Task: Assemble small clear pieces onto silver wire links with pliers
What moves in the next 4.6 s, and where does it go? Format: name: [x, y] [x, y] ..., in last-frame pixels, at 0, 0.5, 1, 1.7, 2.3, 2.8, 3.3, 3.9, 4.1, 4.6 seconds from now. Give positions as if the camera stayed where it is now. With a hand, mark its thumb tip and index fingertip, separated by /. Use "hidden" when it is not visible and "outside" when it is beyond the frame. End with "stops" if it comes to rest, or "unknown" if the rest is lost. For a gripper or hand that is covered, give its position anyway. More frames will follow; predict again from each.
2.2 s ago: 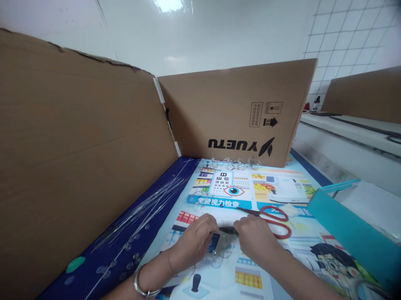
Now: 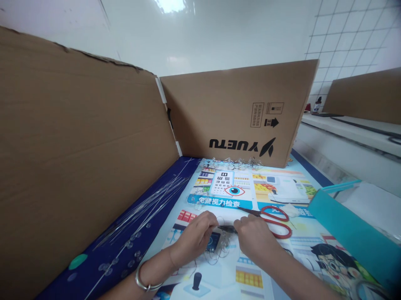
needle-nose pliers with yellow handles: [232, 229] [233, 229] [233, 228] [233, 229] [238, 225] [241, 222] stops
silver wire link chain with clear beads: [219, 245] [219, 245] [220, 244] [220, 244] [221, 234] [224, 229] [224, 232] stops
left hand: [211, 226]/[218, 228] [212, 227]/[218, 228] [212, 226]/[219, 228] [213, 225]/[218, 226] [209, 212]/[213, 212] [213, 218]/[212, 216] [214, 221]/[215, 217] stops
right hand: [246, 232]/[240, 234] [246, 233]/[240, 234] [246, 233]/[240, 234] [246, 232]/[241, 234] [251, 231]/[245, 232] [253, 228]/[249, 231] stops

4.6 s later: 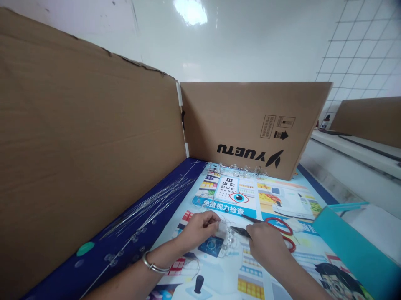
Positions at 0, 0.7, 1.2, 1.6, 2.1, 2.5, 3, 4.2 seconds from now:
needle-nose pliers with yellow handles: [244, 232] [242, 232] [242, 231] [243, 232] [242, 231] [243, 230] [238, 245] [241, 238]
silver wire link chain with clear beads: [227, 239] [229, 241] [230, 242] [231, 243] [230, 246] [229, 246] [228, 251] [235, 251]
left hand: [218, 224]/[219, 225] [217, 224]/[220, 227] [217, 226]/[220, 227] [218, 228]/[221, 223] [219, 222]/[221, 227] [220, 222]/[222, 227] [220, 230]/[220, 228] [220, 238]/[226, 242]
right hand: [257, 238]/[252, 240] [254, 237]/[249, 238] [254, 237]/[249, 238] [253, 236]/[249, 238] [253, 236]/[249, 238] [254, 236]/[250, 238] [249, 239]/[246, 243] [256, 235]/[252, 242]

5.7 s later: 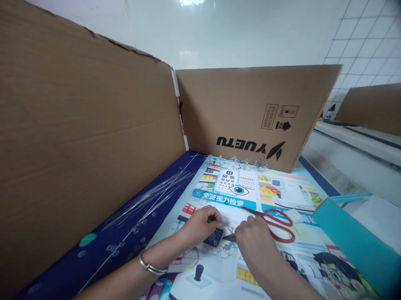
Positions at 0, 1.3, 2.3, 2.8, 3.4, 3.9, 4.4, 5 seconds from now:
needle-nose pliers with yellow handles: [233, 238] [237, 228] hidden hidden [235, 219] stops
silver wire link chain with clear beads: [226, 242] [226, 243] [224, 247] [225, 243] [226, 247] [227, 251] stops
left hand: [213, 223]/[220, 223] [217, 220]/[223, 227] [220, 220]/[221, 227] [217, 232]/[220, 224] [215, 232]/[222, 227] [219, 235]/[222, 233] stops
right hand: [247, 235]/[243, 240] [250, 230]/[245, 232] [228, 225]/[222, 217] [231, 223]/[225, 219] [232, 229]/[226, 229] [235, 232]/[231, 238] [236, 235]/[233, 242] [236, 232]/[234, 241]

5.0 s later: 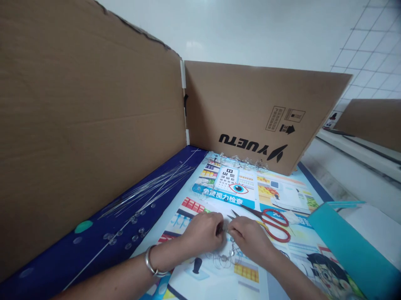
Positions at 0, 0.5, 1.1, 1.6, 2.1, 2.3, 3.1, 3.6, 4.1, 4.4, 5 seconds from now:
needle-nose pliers with yellow handles: [239, 217] [239, 217] [241, 220] [244, 222] [242, 221] [243, 220] [243, 225] [245, 226] [244, 227] [242, 230] [240, 231]
silver wire link chain with clear beads: [226, 249] [227, 246] [226, 246] [226, 243] [226, 240] [225, 239] [225, 239] [225, 240] [226, 242] stops
left hand: [217, 232]/[219, 230] [218, 229]/[222, 224] [222, 224]/[227, 230] [222, 223]/[228, 228] [219, 220]/[222, 226] [219, 219]/[222, 225] [218, 222]/[223, 225] [217, 223]/[223, 226] [220, 225]/[225, 229] stops
right hand: [235, 230]/[233, 238] [234, 228]/[232, 230] [234, 230]/[232, 224] [245, 228]/[244, 219] [248, 237]/[245, 229] [246, 235]/[245, 226] [251, 245]/[245, 224] [256, 237]/[246, 229] [252, 227]/[250, 233] [251, 230]/[246, 233] [249, 232]/[245, 234]

